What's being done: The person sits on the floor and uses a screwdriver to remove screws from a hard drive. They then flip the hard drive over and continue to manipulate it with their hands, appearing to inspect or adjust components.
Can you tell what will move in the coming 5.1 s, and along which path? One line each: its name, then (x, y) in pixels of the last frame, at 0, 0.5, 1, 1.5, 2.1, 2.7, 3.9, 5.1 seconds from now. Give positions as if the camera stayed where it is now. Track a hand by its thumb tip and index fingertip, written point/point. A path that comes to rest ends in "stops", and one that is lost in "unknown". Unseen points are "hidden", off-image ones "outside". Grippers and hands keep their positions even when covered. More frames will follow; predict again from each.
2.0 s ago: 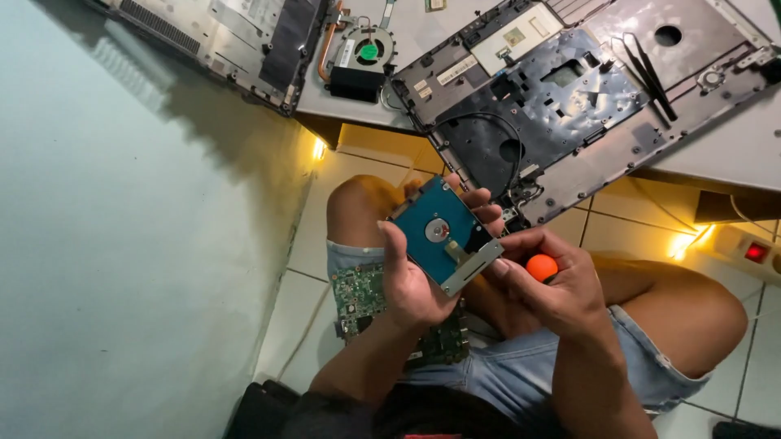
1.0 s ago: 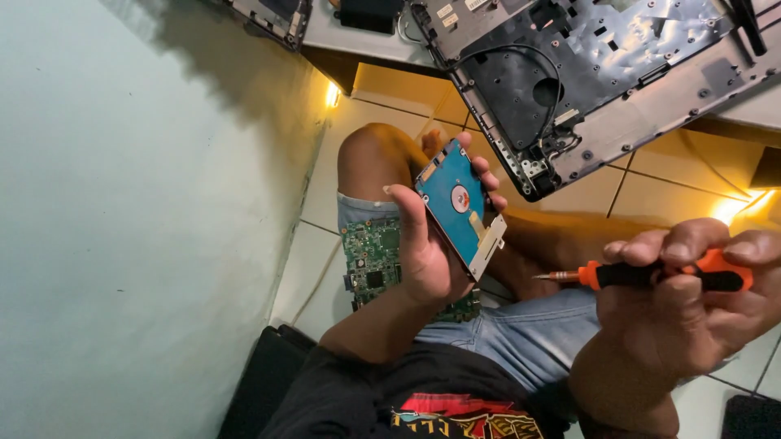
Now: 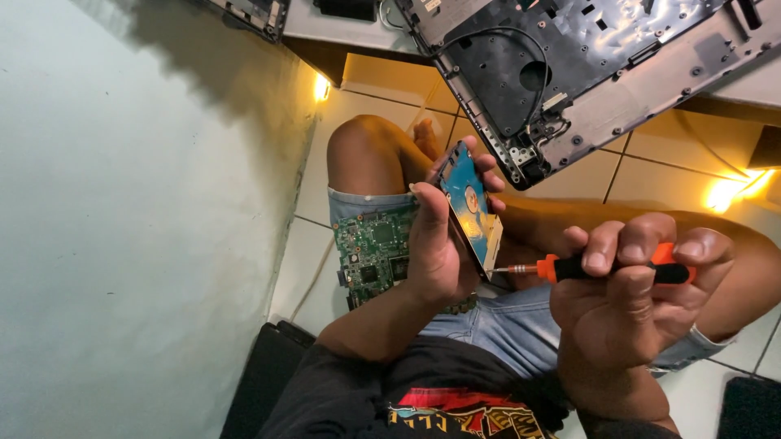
blue and silver laptop hard drive: (469, 210) (466, 210) (464, 212) (453, 207) (453, 208) (457, 212) (464, 215) (468, 215)
orange and black screwdriver: (598, 268) (588, 263) (585, 279) (564, 268) (560, 270) (560, 263) (553, 258) (557, 264)
silver metal drive bracket: (493, 246) (489, 245) (485, 245) (474, 239) (474, 242) (477, 248) (481, 253) (485, 253)
left hand: (419, 193)/(473, 142) (422, 199)/(468, 144) (421, 209)/(464, 146) (405, 196)/(455, 144) (408, 192)/(458, 148) (398, 178)/(465, 155) (410, 169)/(479, 165) (414, 168)/(487, 163)
right hand: (634, 268)/(681, 259) (625, 250)/(659, 236) (600, 313)/(653, 266) (553, 295)/(612, 249) (541, 297)/(596, 276) (583, 295)/(617, 217) (611, 289)/(622, 238) (611, 293)/(629, 237)

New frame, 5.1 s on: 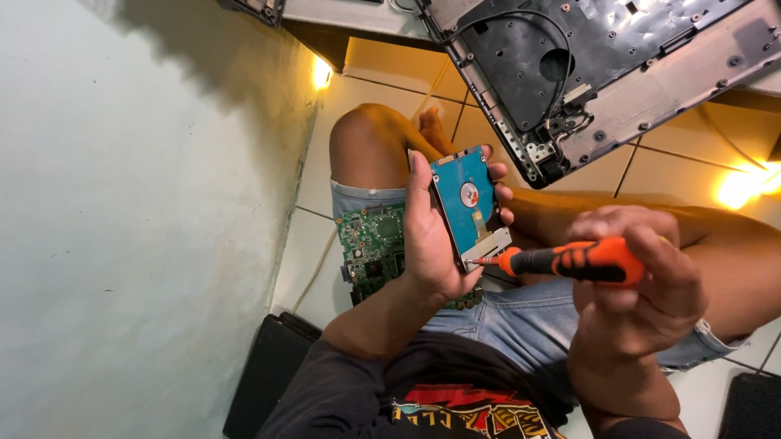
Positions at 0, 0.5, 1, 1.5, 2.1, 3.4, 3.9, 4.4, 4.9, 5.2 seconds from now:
blue and silver laptop hard drive: (469, 207) (470, 208) (474, 210) (471, 211) (455, 212) (485, 241) (490, 246) (480, 239) (498, 240) (493, 220)
orange and black screwdriver: (561, 261) (562, 260) (576, 243) (561, 225) (564, 228) (592, 228) (596, 220) (649, 272) (607, 235) (586, 216)
silver metal drive bracket: (486, 248) (487, 250) (496, 251) (484, 248) (479, 257) (500, 268) (503, 263) (494, 257) (511, 266) (531, 235)
left hand: (412, 158)/(490, 153) (415, 156)/(493, 156) (414, 154)/(502, 155) (471, 197)/(503, 150) (453, 250)/(493, 139) (492, 236)/(535, 202) (508, 243)/(539, 217) (497, 233)/(525, 204) (517, 238)/(531, 234) (461, 162)/(540, 173)
right hand: (617, 293)/(639, 234) (599, 318)/(635, 226) (624, 259)/(656, 201) (599, 235)/(629, 184) (606, 236)/(632, 183) (641, 212)/(650, 182) (645, 201)/(655, 175) (578, 292)/(619, 233) (522, 305)/(517, 221) (540, 289)/(542, 187)

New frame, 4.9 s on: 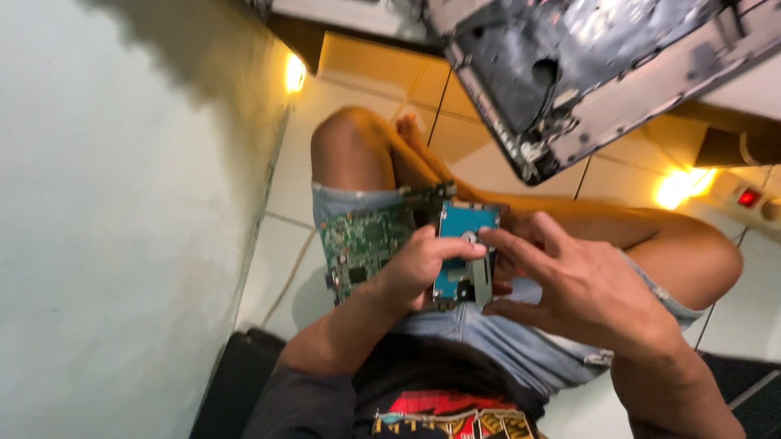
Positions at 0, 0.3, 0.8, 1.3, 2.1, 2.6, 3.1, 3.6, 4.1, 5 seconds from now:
blue and silver laptop hard drive: (466, 251) (464, 232) (437, 234) (434, 231) (491, 163) (618, 212) (614, 166) (693, 37) (696, 36) (657, 67)
orange and black screwdriver: (566, 244) (546, 228) outside outside outside (764, 221) (768, 164) outside (766, 180) (683, 173)
silver metal drive bracket: (482, 276) (502, 247) outside outside outside stops
left hand: (484, 249)/(496, 245) (433, 177)/(504, 188) (420, 193)/(474, 180) (421, 191)/(468, 177) (448, 70)/(566, 90) (595, 103)/(622, 176) (585, 57)/(663, 88) outside outside outside
right hand: (491, 312)/(484, 233) (508, 296)/(507, 201) outside outside (772, 52)/outside (692, 243)/(723, 151) (686, 186)/(721, 104) (774, 179)/outside (675, 159)/(735, 127) (628, 159)/(631, 125)

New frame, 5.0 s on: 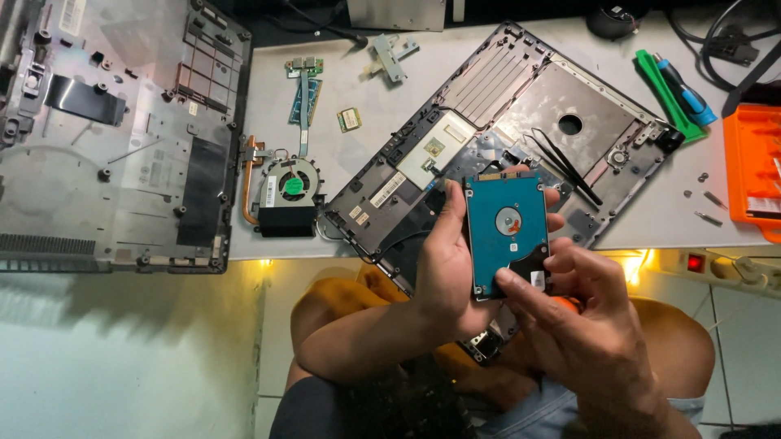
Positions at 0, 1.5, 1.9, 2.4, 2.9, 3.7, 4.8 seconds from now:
blue and silver laptop hard drive: (508, 234) (517, 242) (541, 254) (575, 227) (575, 229) (550, 235) (470, 215)
orange and black screwdriver: (561, 306) (628, 334) (591, 325) (660, 288) (659, 291) (644, 300) (688, 232)
left hand: (447, 182)/(526, 173) (464, 181)/(553, 183) (526, 221)/(532, 177) (517, 219)/(529, 181) (513, 216)/(532, 177) (539, 238)/(549, 232) (456, 210)/(505, 181)
right hand: (522, 296)/(508, 278) (566, 349)/(585, 286) (535, 328)/(565, 275) (595, 276)/(628, 225) (595, 283)/(632, 219) (581, 300)/(608, 232) (663, 238)/(723, 211)

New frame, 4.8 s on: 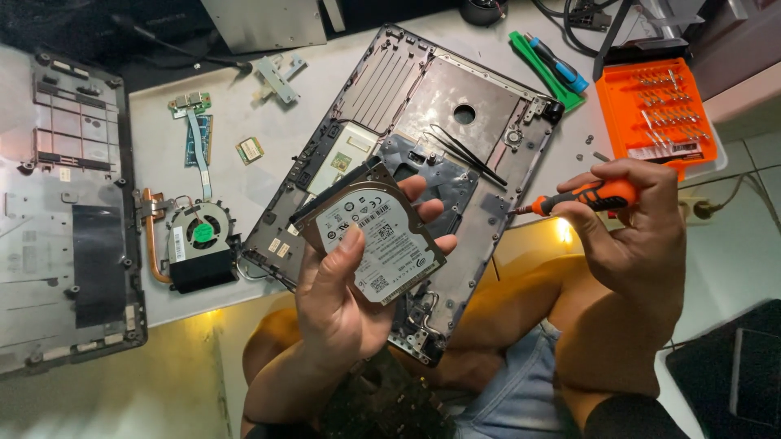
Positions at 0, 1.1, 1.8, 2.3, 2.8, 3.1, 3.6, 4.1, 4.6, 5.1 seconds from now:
blue and silver laptop hard drive: (371, 234) (382, 242) (395, 247) (412, 248) (411, 249) (408, 305) (450, 403) (464, 399) (461, 389) (470, 391)
orange and black screwdriver: (581, 199) (601, 211) (623, 183) (545, 207) (532, 203) (630, 244) (535, 360) (542, 361) (536, 351) (531, 355)
left hand: (354, 233)/(399, 191) (395, 258)/(409, 179) (408, 260)/(427, 182) (428, 261)/(449, 191) (428, 259)/(446, 187) (419, 310)/(449, 264) (442, 387)/(478, 364) (468, 396)/(488, 357) (465, 384)/(476, 350) (474, 385)/(482, 353)
right hand: (563, 208)/(604, 174) (602, 205)/(642, 187) (603, 177)/(660, 160) (534, 216)/(539, 193) (526, 217)/(528, 195) (579, 236)/(599, 220) (500, 372)/(508, 341) (512, 361)/(524, 341) (503, 356)/(514, 329) (502, 354)/(517, 334)

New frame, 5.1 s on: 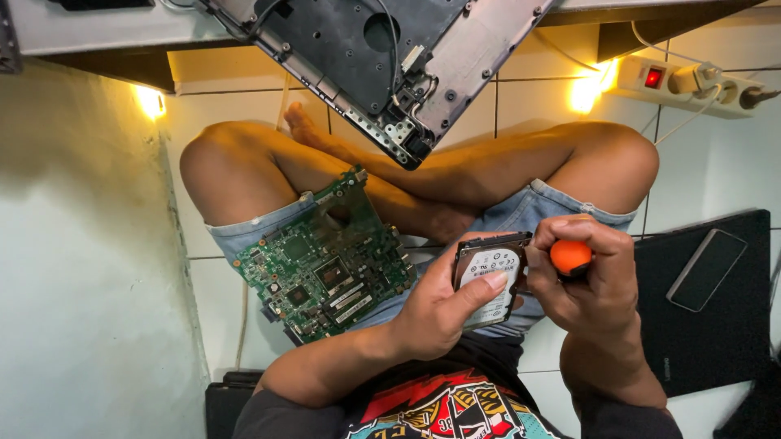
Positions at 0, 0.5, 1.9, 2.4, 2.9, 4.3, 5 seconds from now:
blue and silver laptop hard drive: (491, 282) (484, 280) (482, 286) (480, 285) (478, 288) (474, 270) (483, 270)
orange and black screwdriver: (570, 257) (571, 252) (566, 245) (566, 246) (561, 244) (576, 229) (521, 239)
left hand: (499, 277)/(511, 246) (492, 267)/(505, 259) (490, 273)/(505, 262) (487, 274)/(506, 250) (485, 272)/(503, 266) (482, 255)/(517, 245) (493, 245)/(511, 224)
right hand: (532, 250)/(562, 233) (527, 256)/(563, 231) (529, 254)/(551, 229) (528, 252)/(550, 231) (527, 253)/(545, 229) (572, 264)/(570, 218) (527, 256)/(533, 220)

